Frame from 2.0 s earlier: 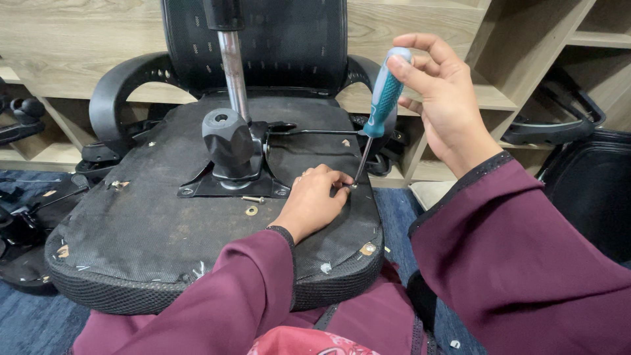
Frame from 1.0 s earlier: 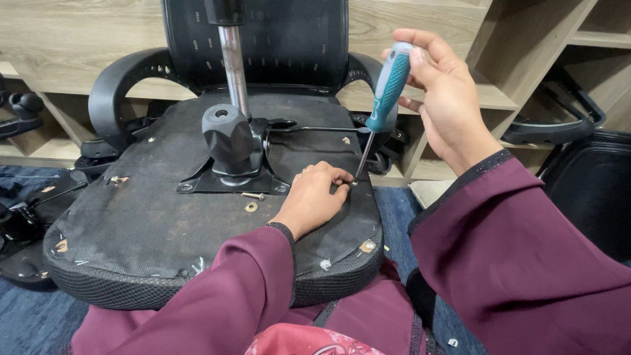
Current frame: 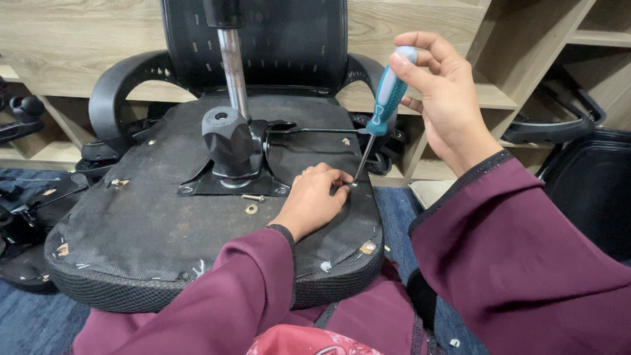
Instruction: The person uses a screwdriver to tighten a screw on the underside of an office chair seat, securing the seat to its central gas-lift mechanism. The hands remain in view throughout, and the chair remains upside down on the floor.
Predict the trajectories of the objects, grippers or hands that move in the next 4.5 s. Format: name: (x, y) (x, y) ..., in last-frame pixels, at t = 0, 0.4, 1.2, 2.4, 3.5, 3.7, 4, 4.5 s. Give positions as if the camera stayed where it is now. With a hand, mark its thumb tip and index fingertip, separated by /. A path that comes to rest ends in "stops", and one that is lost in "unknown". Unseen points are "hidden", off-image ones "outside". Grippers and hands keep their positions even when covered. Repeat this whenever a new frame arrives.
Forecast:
left hand: (345, 191)/(348, 183) (347, 191)/(350, 185) (344, 192)/(347, 184) (341, 201)/(349, 181) stops
right hand: (395, 58)/(397, 42) (398, 61)/(400, 45) (401, 55)/(398, 42) (397, 65)/(400, 46) (415, 59)/(404, 47) (407, 55)/(402, 47) (412, 51)/(400, 45) (399, 61)/(402, 46)

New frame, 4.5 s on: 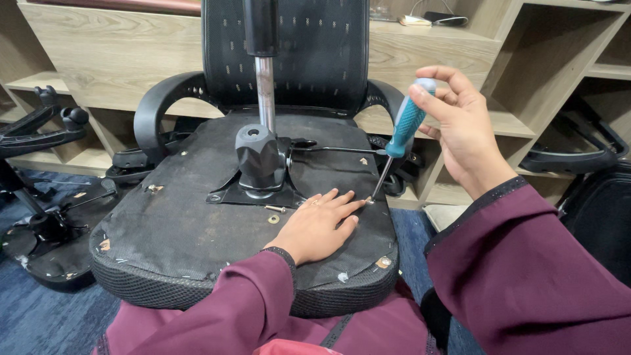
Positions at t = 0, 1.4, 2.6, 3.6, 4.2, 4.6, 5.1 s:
right hand: (416, 88)/(420, 74) (423, 83)/(419, 73) (418, 86)/(418, 74) (431, 85)/(418, 75) (417, 88)/(420, 75) (418, 88)/(418, 75) (432, 86)/(425, 68)

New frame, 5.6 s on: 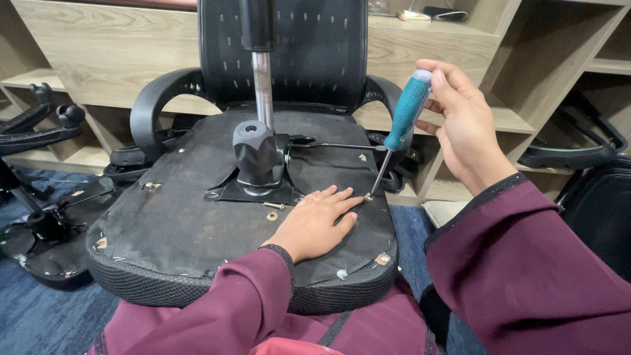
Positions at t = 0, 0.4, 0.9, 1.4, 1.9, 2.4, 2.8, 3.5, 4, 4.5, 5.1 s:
teal-handled screwdriver: (399, 127) (399, 127) (395, 128) (401, 130) (397, 127) (399, 127) (397, 126) (401, 126) (403, 129) (412, 127) (406, 129)
left hand: (353, 218)/(358, 197) (353, 217)/(358, 196) (354, 218)/(359, 196) (353, 218)/(358, 196) (353, 218)/(358, 196) (352, 217)/(359, 196) (353, 218)/(358, 196) (357, 207)/(363, 194) (369, 196)/(359, 195) stops
right hand: (435, 75)/(420, 69) (430, 84)/(419, 67) (417, 85)/(415, 68) (419, 80)/(421, 69) (423, 82)/(421, 67) (429, 82)/(419, 66) (428, 82)/(417, 65) (418, 83)/(418, 65) (414, 99)/(422, 69) (425, 92)/(433, 68) (419, 95)/(430, 70)

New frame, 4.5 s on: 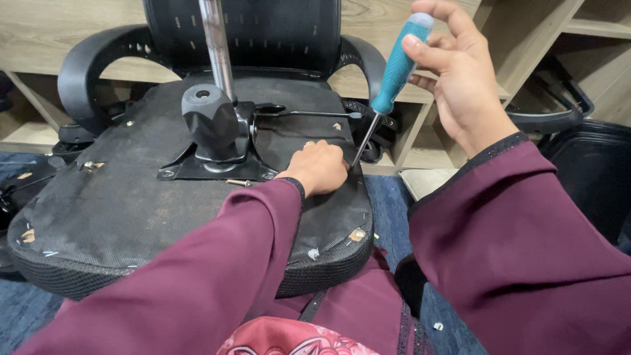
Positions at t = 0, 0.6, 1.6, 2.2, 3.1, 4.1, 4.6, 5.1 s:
teal-handled screwdriver: (390, 86) (384, 89) (374, 87) (374, 84) (377, 88) stops
right hand: (405, 43)/(415, 13) (398, 48)/(410, 18) (386, 51)/(388, 8) (394, 49)/(389, 8) (400, 31)/(395, 14) (398, 38)/(396, 13) (393, 40)/(405, 18) (395, 40)/(391, 21)

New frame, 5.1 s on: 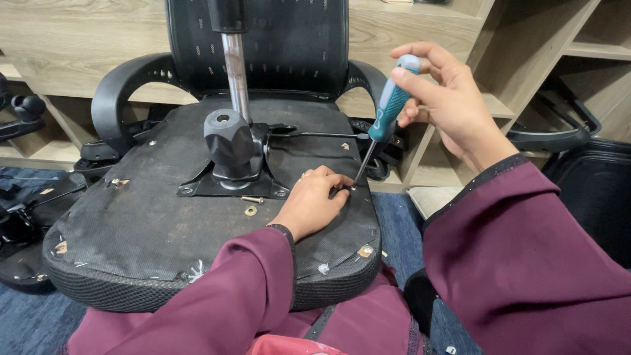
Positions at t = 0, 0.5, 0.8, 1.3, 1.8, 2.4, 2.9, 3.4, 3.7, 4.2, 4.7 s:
right hand: (399, 74)/(395, 56) (407, 80)/(392, 53) (397, 82)/(393, 54) (401, 85)/(389, 53) (402, 84)/(390, 53) (390, 84)/(389, 57) (407, 83)/(395, 51) (403, 85)/(393, 58) (394, 87)/(390, 58) (410, 81)/(397, 60) (408, 79)/(400, 51)

